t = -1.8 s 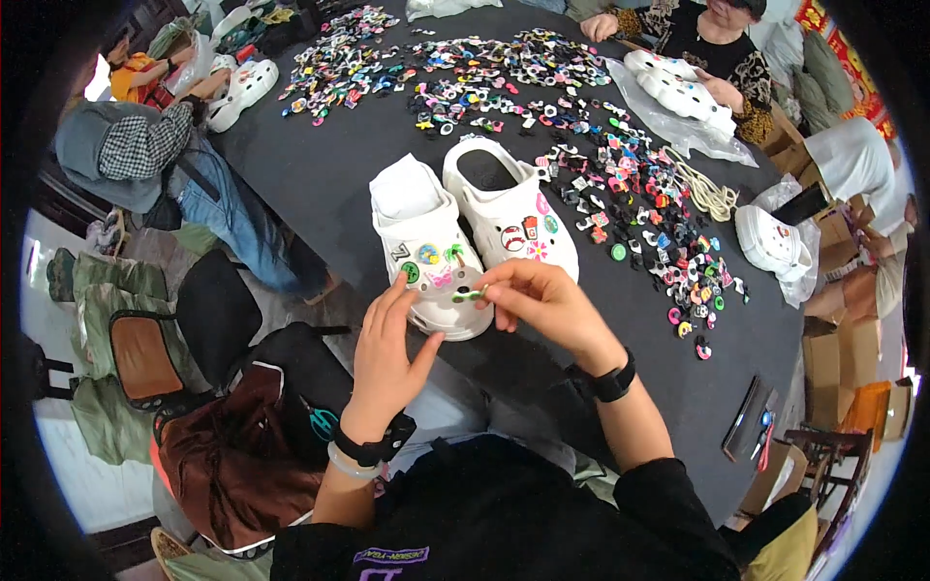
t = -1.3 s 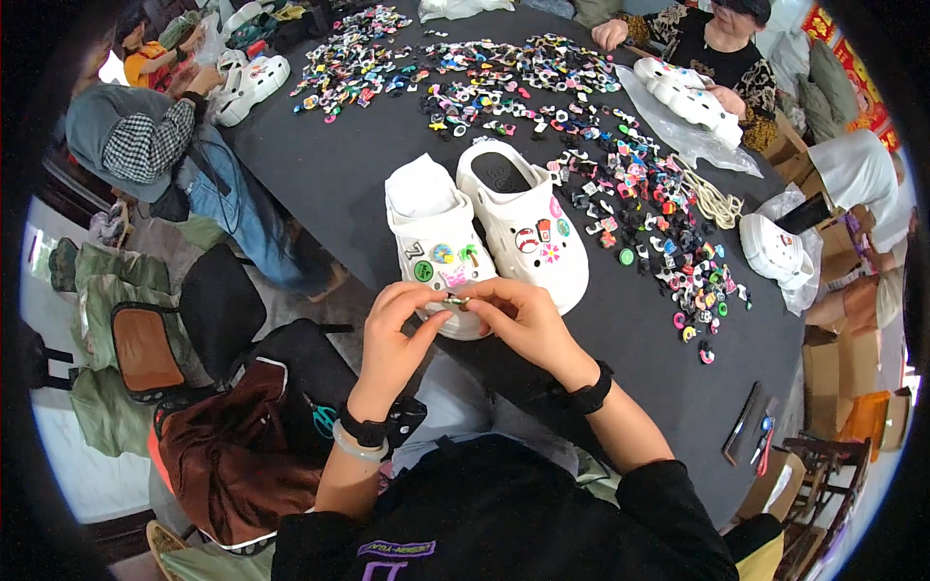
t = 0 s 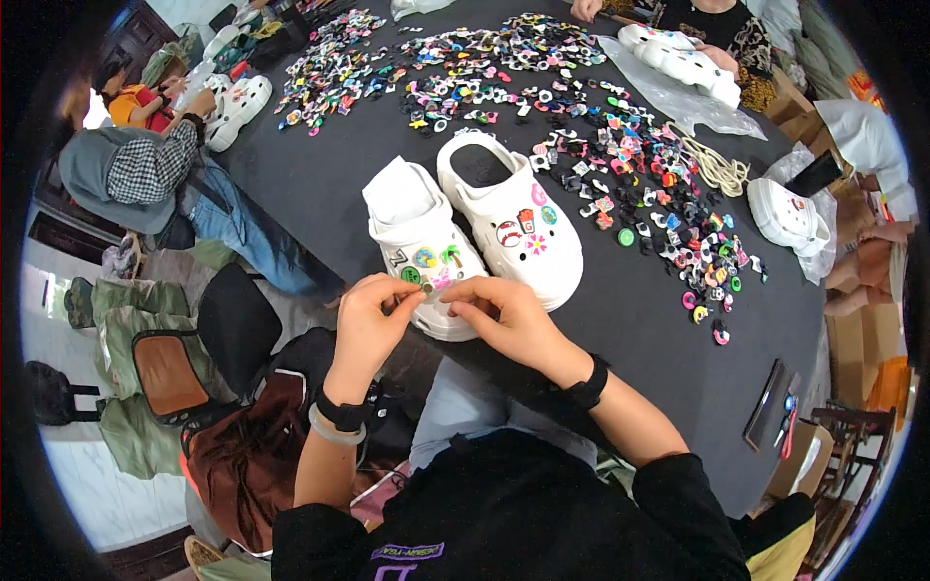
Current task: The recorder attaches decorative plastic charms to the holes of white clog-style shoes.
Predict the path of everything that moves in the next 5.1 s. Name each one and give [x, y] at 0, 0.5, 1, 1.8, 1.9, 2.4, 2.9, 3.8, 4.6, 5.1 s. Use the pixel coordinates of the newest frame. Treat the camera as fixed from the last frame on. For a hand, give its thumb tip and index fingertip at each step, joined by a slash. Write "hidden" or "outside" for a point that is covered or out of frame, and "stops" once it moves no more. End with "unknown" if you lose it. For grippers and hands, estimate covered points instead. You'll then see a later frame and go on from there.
left hand: [416, 297]/[411, 290] [415, 295]/[412, 293] [417, 293]/[375, 247] [426, 286]/[383, 250] [423, 285]/[391, 259] [424, 286]/[397, 261] [418, 288]/[396, 262] [431, 289]/[398, 267] [423, 288]/[362, 236] [414, 276]/[401, 220]
right hand: [458, 308]/[448, 298] [454, 311]/[443, 300] [458, 309]/[447, 299] [460, 310]/[452, 300] [462, 310]/[453, 300] [461, 308]/[452, 299] [459, 309]/[449, 300] [461, 311]/[454, 303] [432, 307]/[424, 284] [443, 297]/[437, 286]

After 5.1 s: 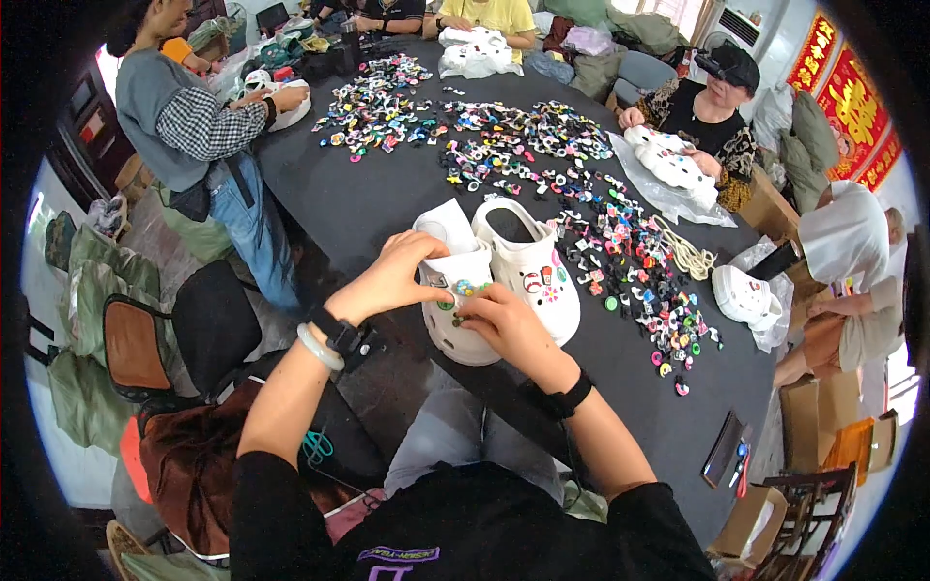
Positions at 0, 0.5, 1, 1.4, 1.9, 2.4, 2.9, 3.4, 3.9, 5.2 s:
white clog with palm tree charm and paper stuffing: [458, 283] [454, 318] [499, 385] [524, 391] [488, 390] [483, 393] [475, 394] [468, 396] [469, 397] [463, 402]
green and white charm with dark stud: [458, 317] [476, 361] [530, 406] [573, 439] [521, 413] [504, 416] [500, 424] [496, 427] [498, 424] [488, 430]
left hand: [444, 304]/[443, 255] [441, 330]/[451, 316] [499, 421]/[507, 395] [530, 420]/[534, 392] [485, 436]/[494, 422] [500, 438]/[492, 424] [489, 425]/[485, 430] [480, 430]/[480, 434] [484, 430]/[484, 430] [476, 437]/[466, 433]
right hand: [470, 324]/[466, 314] [483, 372]/[482, 360] [555, 445]/[557, 435] [570, 444]/[578, 433] [528, 423]/[522, 412] [512, 421]/[513, 409] [509, 429]/[512, 421] [502, 435]/[510, 425] [510, 431]/[507, 416] [503, 437]/[495, 421]

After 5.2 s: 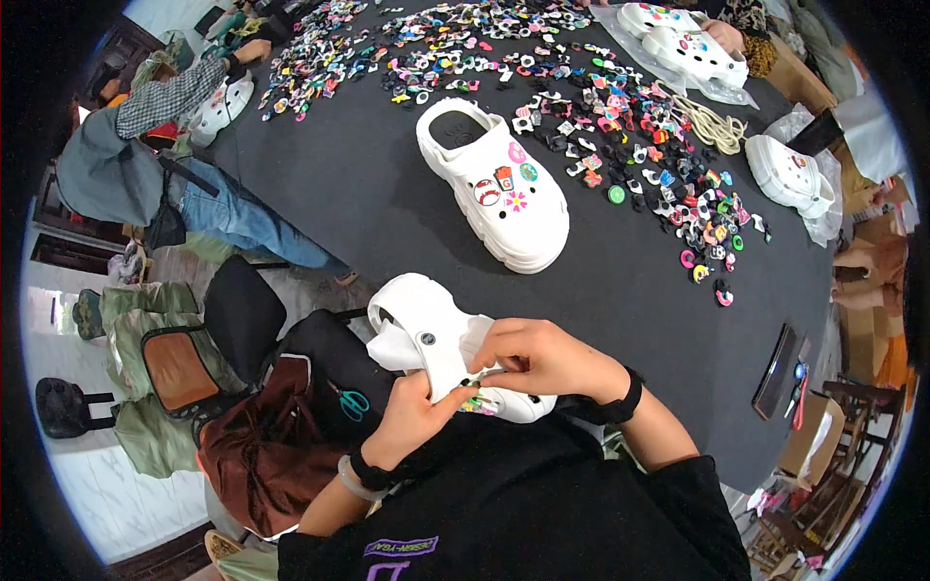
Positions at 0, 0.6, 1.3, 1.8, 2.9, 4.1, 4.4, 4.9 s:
left hand: [467, 387]/[459, 382] [477, 403]/[472, 377] [478, 401]/[471, 382] [476, 397]/[474, 383] [464, 397]/[468, 379] [454, 400]/[463, 384] [460, 397]/[464, 379] [459, 393]/[457, 366]
right hand: [490, 387]/[477, 371] [491, 394]/[484, 381] [488, 390]/[478, 376] [482, 387]/[470, 373] [476, 371]/[456, 354] [472, 391]/[468, 379] [472, 373]/[460, 358] [499, 354]/[486, 339]

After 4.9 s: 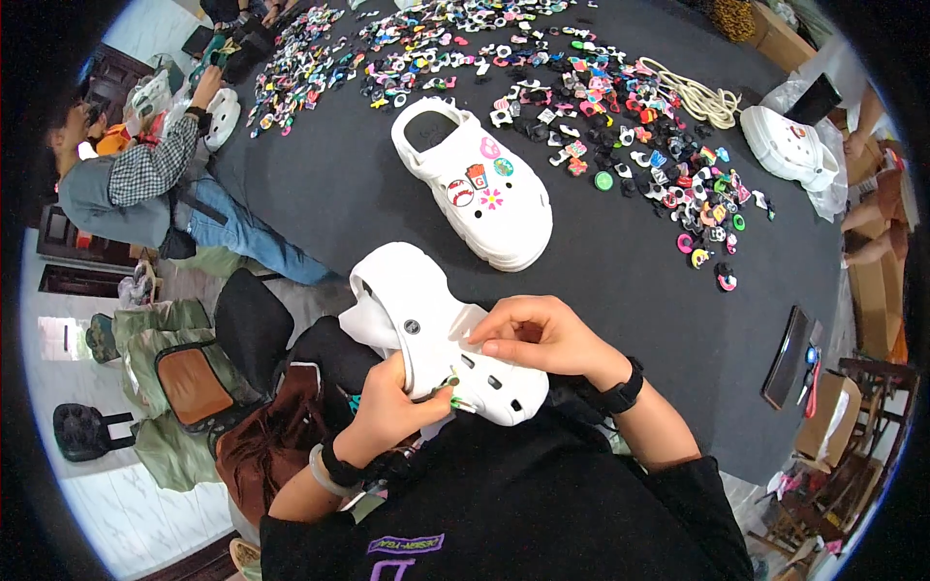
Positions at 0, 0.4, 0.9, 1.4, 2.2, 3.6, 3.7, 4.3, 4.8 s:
white clog with palm tree charm and paper stuffing: [443, 338] [434, 315] [428, 312] [441, 306] [364, 267] [405, 243] [408, 243] [404, 242] [396, 241]
green and white charm with dark stud: [452, 381] [442, 367] [412, 342] [436, 331] [365, 256] [410, 221] stops
left hand: [449, 397]/[447, 369] [438, 378]/[436, 350] [407, 350]/[416, 337] [424, 358]/[431, 335] [347, 242]/[361, 249] [392, 200]/[391, 174] [399, 215]/[400, 174] [377, 194]/[385, 170] [306, 230]/[314, 209]
right hand: [484, 356]/[470, 342] [477, 391]/[464, 290] [466, 377]/[447, 288] [483, 352]/[470, 280] [485, 328]/[471, 296] [550, 278]/[519, 277] [550, 278]/[519, 276] [544, 277]/[513, 272] [548, 272]/[517, 264]

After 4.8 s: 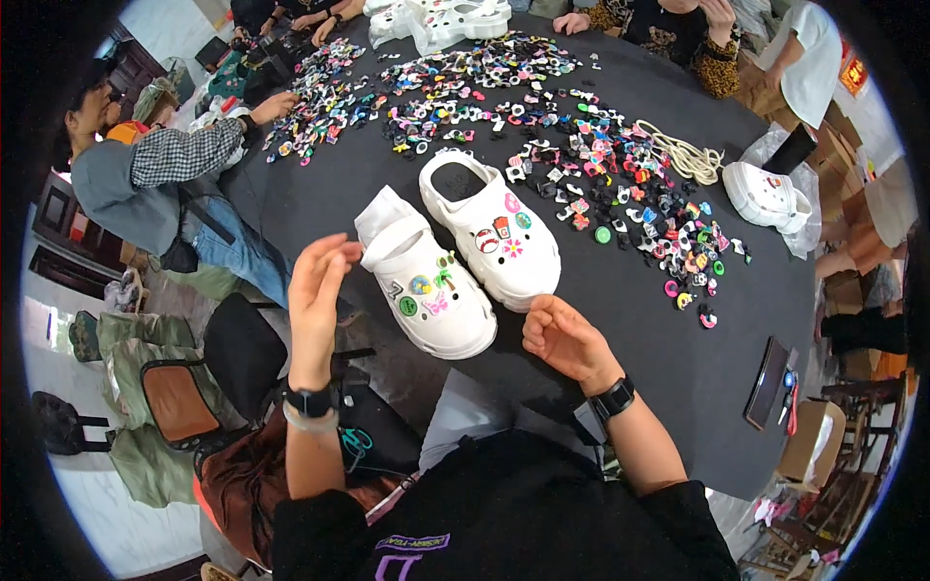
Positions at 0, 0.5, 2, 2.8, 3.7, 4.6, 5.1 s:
lime green and black charm: hidden hidden [613, 194] [598, 239] [518, 273] hidden hidden
left hand: [346, 258]/[352, 240] [352, 327]/[350, 313] [363, 253]/[362, 245] [366, 254]/[361, 244] [367, 253]/[366, 244] [362, 260]/[354, 248] [368, 254]/[364, 243]
right hand: [561, 313]/[533, 306] [585, 297]/[560, 289] [618, 204]/[616, 189] [610, 241]/[590, 235] [527, 277]/[525, 267] [668, 246]/[684, 227] [692, 264]/[701, 250]

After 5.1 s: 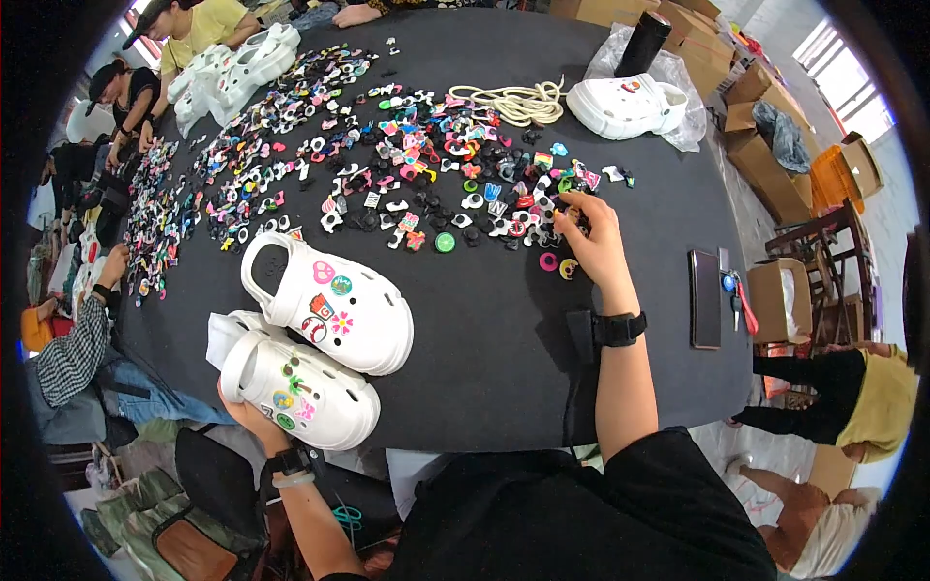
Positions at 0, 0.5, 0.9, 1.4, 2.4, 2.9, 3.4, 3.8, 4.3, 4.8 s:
white clog with palm tree charm and paper stuffing: [295, 385] [294, 386] [293, 386] [292, 384] [292, 383] [300, 379] [303, 378] [300, 380] [296, 382] [308, 371]
green and white charm with dark stud: [289, 367] [285, 370] [283, 371] [283, 370] [284, 368] [299, 358] [305, 358] [297, 363] [298, 365] [316, 352]
small pink and white charm: hidden hidden hidden [514, 224] [504, 228] [511, 225] [511, 230] [537, 211] [530, 212] [529, 203]
right hand: [562, 219]/[567, 198] [555, 226]/[554, 205] [532, 239]/[525, 218] [529, 240]/[523, 223] [512, 230]/[504, 221] [517, 232]/[512, 214] [520, 233]/[512, 220] [549, 219]/[543, 206] [546, 228]/[542, 206] [543, 229]/[533, 211]

